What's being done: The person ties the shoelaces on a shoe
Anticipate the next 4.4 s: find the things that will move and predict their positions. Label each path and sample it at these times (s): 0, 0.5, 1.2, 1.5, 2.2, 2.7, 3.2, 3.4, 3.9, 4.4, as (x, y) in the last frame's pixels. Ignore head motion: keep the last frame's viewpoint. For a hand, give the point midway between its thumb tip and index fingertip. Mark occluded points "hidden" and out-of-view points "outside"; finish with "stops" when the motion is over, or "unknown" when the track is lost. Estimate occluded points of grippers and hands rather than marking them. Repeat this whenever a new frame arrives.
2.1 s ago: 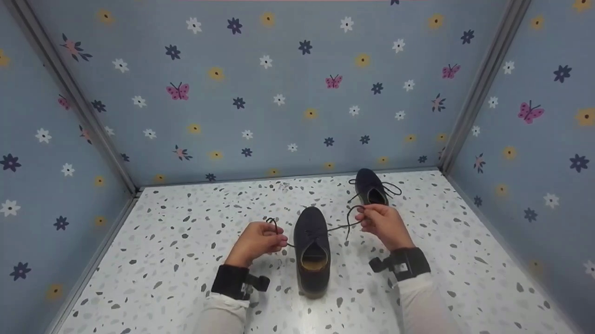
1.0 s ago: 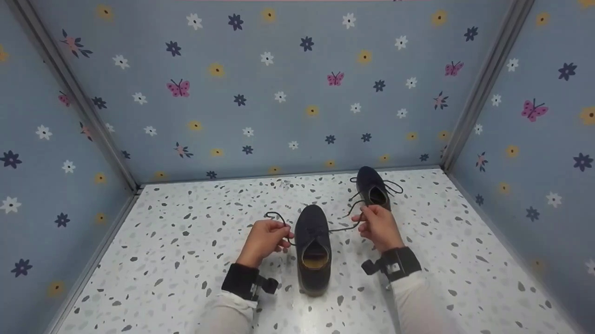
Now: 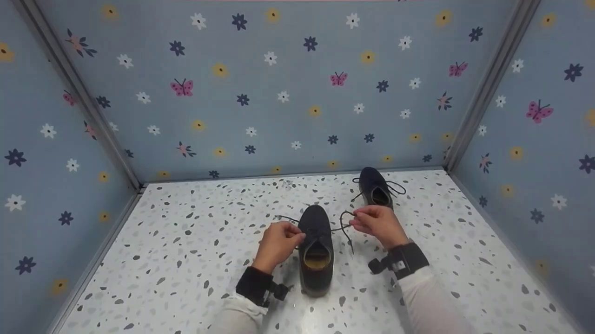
dark shoelace: (324, 232) (323, 231) (321, 227) (320, 225) (310, 231) (305, 232) (298, 233) stops
left hand: (296, 231) (297, 232) (297, 232) (297, 232) (297, 232) (293, 230) (286, 227) (285, 228) (284, 228) (279, 226)
right hand: (349, 209) (344, 198) (326, 182) (318, 178) (307, 182) (323, 185) (310, 217) (302, 230) (297, 244) (300, 236)

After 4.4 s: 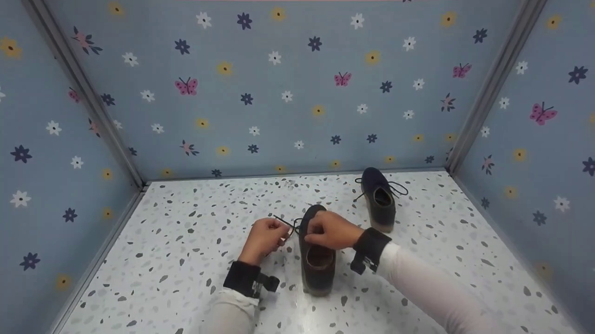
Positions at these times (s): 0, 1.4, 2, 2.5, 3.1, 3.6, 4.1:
dark shoelace: (297, 230) (300, 227) (299, 228) (305, 235) (318, 235) (327, 240) (324, 236)
left hand: (282, 226) (280, 227) (286, 230) (296, 240) (319, 249) (309, 237) (300, 215)
right hand: (303, 236) (316, 214) (318, 210) stops

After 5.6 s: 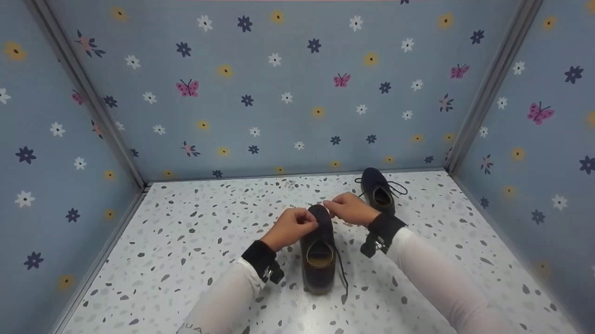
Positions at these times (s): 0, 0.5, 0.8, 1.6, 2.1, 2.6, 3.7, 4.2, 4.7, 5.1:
left hand: (310, 220) (306, 222) (304, 224) (302, 224) (298, 222) (298, 225) (298, 232) (299, 242) stops
right hand: (322, 207) (326, 221) (321, 237) (323, 231) (316, 226) (314, 223) (316, 225) stops

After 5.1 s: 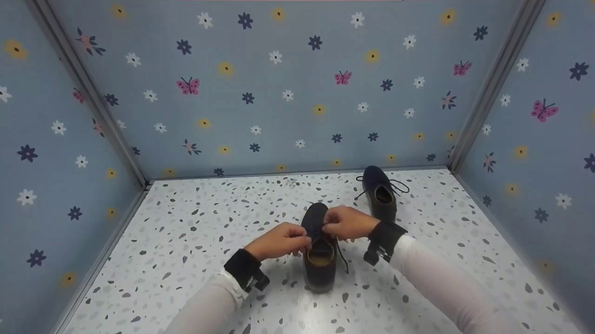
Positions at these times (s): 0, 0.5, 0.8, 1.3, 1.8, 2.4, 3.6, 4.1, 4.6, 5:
left hand: (301, 241) (301, 241) (301, 242) (306, 249) (305, 249) (292, 224) (306, 221) stops

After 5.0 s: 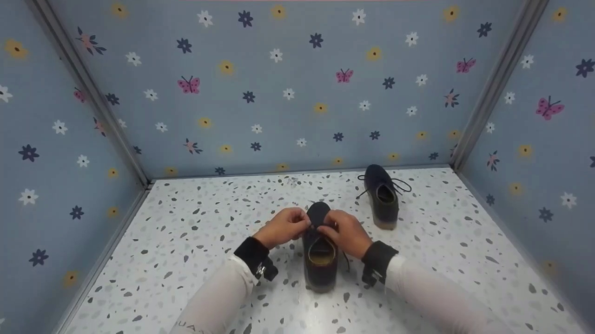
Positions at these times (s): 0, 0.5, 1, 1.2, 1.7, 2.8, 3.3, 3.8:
right hand: (316, 224) (316, 224) (322, 224) (322, 227) (309, 245) (328, 222) (333, 214) (332, 219)

